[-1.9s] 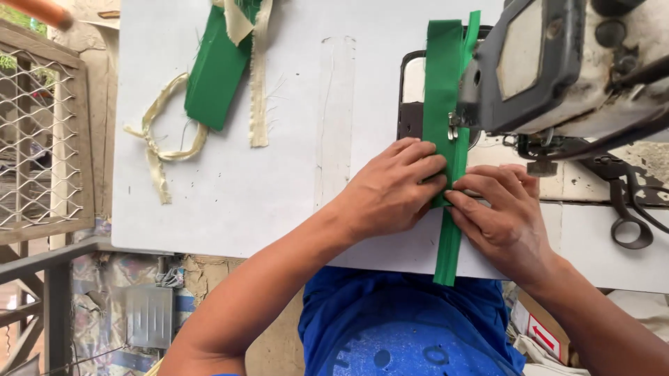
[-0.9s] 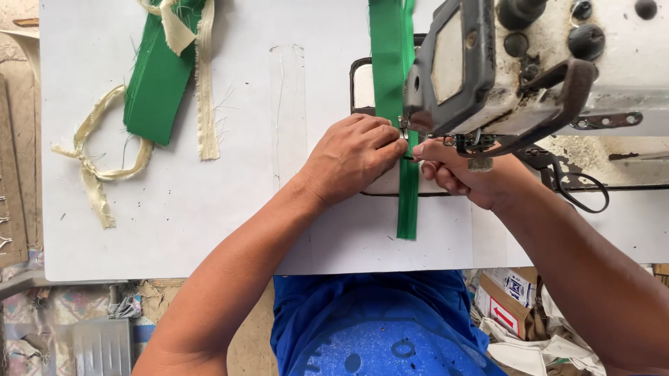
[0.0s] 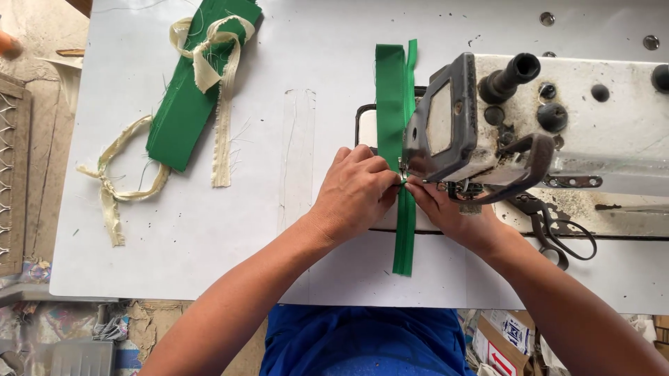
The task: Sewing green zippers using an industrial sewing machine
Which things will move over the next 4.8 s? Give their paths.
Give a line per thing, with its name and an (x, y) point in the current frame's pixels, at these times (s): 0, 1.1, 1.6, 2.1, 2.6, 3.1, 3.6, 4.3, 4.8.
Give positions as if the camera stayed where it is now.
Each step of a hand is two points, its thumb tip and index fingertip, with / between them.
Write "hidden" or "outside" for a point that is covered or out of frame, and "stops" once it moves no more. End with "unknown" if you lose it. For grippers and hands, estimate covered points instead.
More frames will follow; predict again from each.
green zipper with sewn-on fabric strip: (398, 151) (402, 148) (402, 134) (400, 132) (405, 125) (340, 180) (339, 185) (340, 170) (334, 162)
left hand: (395, 186)/(394, 183) (395, 199)/(389, 199) (393, 176)/(387, 181) (392, 171)/(383, 180) (382, 163)/(397, 161) (348, 173)/(354, 178) (392, 186)/(398, 182) (380, 171)/(398, 171) (378, 169)/(394, 168)
right hand: (433, 190)/(429, 172) (406, 230)/(405, 212) (411, 210)/(408, 193) (410, 207)/(405, 187) (539, 229)/(539, 229) (540, 210)/(546, 194) (415, 203)/(403, 187) (420, 237)/(415, 213) (478, 243)/(480, 230)

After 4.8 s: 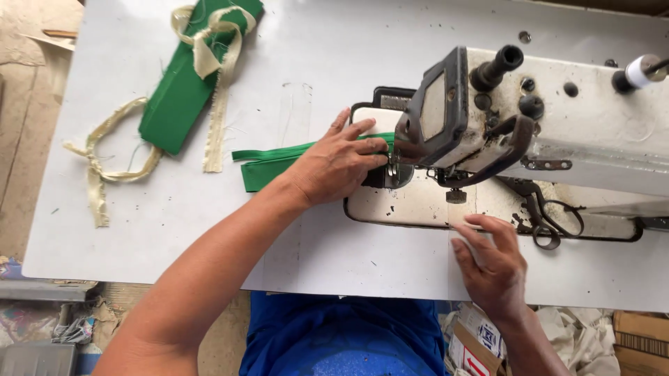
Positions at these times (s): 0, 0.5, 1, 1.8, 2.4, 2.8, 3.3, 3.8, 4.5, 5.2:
green zipper with sewn-on fabric strip: (324, 157) (292, 150) (277, 241) (244, 209) (298, 193) (285, 169) stops
green fabric strip: hidden hidden hidden hidden hidden hidden (196, 64) (192, 70) (184, 76) (382, 244)
black metal scissors: (535, 201) (535, 201) (452, 224) (485, 213) (518, 207) (565, 221) stops
left hand: (367, 163)/(382, 163) (336, 139)/(335, 115) (278, 219)/(256, 206) (279, 210)/(288, 197) (301, 233)/(299, 236) outside (177, 108)/(163, 106) (158, 96)/(138, 70) (113, 103)/(144, 84) (369, 282)/(376, 274)
right hand: (458, 236)/(460, 224) (556, 192)/(551, 198) (455, 222)/(449, 213) (478, 194)/(493, 202) (501, 187)/(509, 168) (509, 180)/(514, 166) (513, 166)/(512, 180) (518, 163)/(522, 166) (519, 164)/(523, 170) (409, 297)/(388, 295)

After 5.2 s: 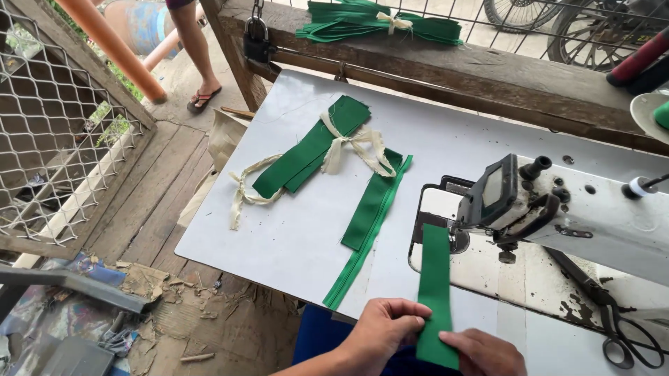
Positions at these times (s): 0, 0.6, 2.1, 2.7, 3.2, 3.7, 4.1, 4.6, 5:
green fabric strip: (436, 296) (435, 337) (455, 315) (452, 303) (442, 314) (403, 365) (408, 365) (397, 331) (390, 326)
left hand: (423, 322)/(431, 316) (446, 327)/(449, 308) (442, 307)/(446, 297) (437, 295)/(438, 285) (422, 289)/(419, 291) (410, 323)/(404, 317) (419, 341)/(406, 335) (414, 301)/(401, 303) (411, 295)/(399, 300)

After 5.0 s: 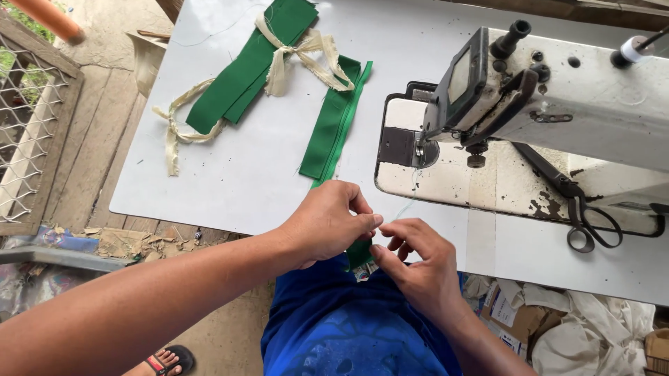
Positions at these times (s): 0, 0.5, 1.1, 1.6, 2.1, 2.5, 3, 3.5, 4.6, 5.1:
green fabric strip: (361, 251) (391, 229) (389, 223) (385, 229) (385, 233) (365, 239) (324, 186) (342, 165) (344, 167) (345, 157)
left hand: (379, 217)/(367, 224) (414, 239)/(403, 217) (404, 237)/(399, 232) (398, 237)/(391, 237) (395, 241)/(389, 230) (383, 239)/(394, 194) (382, 202)/(397, 176) (403, 187)/(418, 163) (409, 177)/(410, 177) (409, 172)/(402, 163)
right hand: (374, 245)/(377, 229) (406, 222)/(405, 230) (408, 223)/(406, 233) (400, 237)/(409, 250) (399, 242)/(408, 250) (392, 237)/(397, 240) (434, 167)/(444, 168) (468, 167)/(469, 177) (414, 214)/(414, 191) (415, 212)/(414, 193)

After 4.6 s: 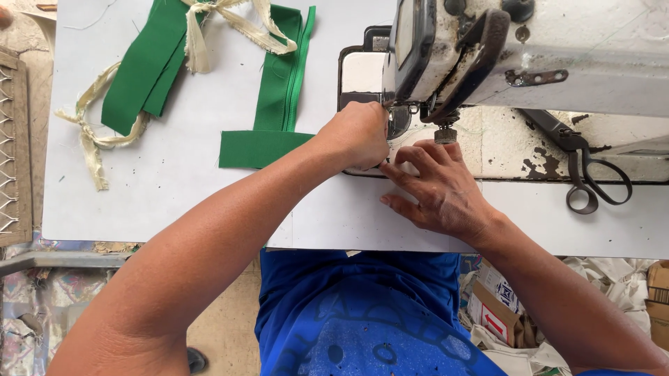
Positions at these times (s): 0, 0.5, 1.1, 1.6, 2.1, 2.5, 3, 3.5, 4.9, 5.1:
green zipper with sewn-on fabric strip: (279, 110) (279, 110) (279, 110) (279, 110) (279, 110) (279, 110) (279, 110) (279, 110) (352, 167) (361, 158)
green fabric strip: (296, 150) (294, 138) (291, 143) (297, 144) (298, 146) (299, 135) (301, 124) stops
left hand: (375, 150)/(376, 150) (373, 145)/(365, 135) (374, 146)/(366, 150) (362, 179)/(375, 169) (366, 176)/(379, 162) (367, 164)/(382, 149) (365, 153)/(382, 144) (364, 150)/(381, 141) (375, 128)/(365, 141) (377, 126)/(368, 137)
right hand: (383, 196)/(381, 168) (383, 194)/(381, 171) (380, 194)/(381, 169) (385, 196)/(383, 170) (453, 124)/(466, 135) (389, 173)/(385, 143) (391, 171)/(386, 138) (396, 177)/(389, 140) (359, 220)/(385, 173) (378, 199)/(394, 150)

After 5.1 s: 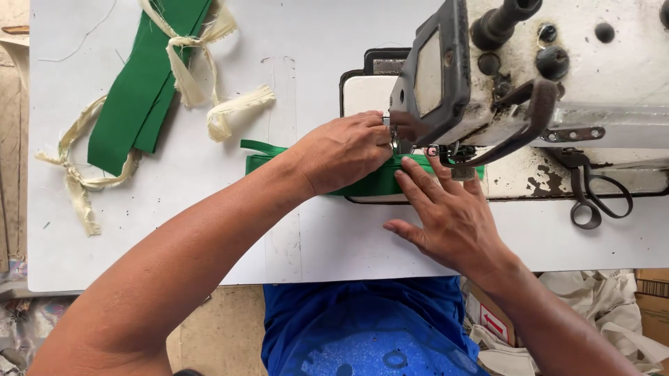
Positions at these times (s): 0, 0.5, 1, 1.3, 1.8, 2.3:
green zipper with sewn-on fabric strip: (363, 178) (348, 170) (343, 168) (339, 166) stops
left hand: (382, 149)/(372, 161) (384, 156)/(373, 165) (379, 155)/(378, 161) (379, 165)/(388, 159) (382, 154)/(378, 162) (383, 158)/(384, 158)
right hand: (387, 223)/(399, 172) (371, 221)/(379, 168) (371, 225)/(380, 170) (371, 230)/(382, 171) (380, 229)/(387, 175) (379, 230)/(386, 177)

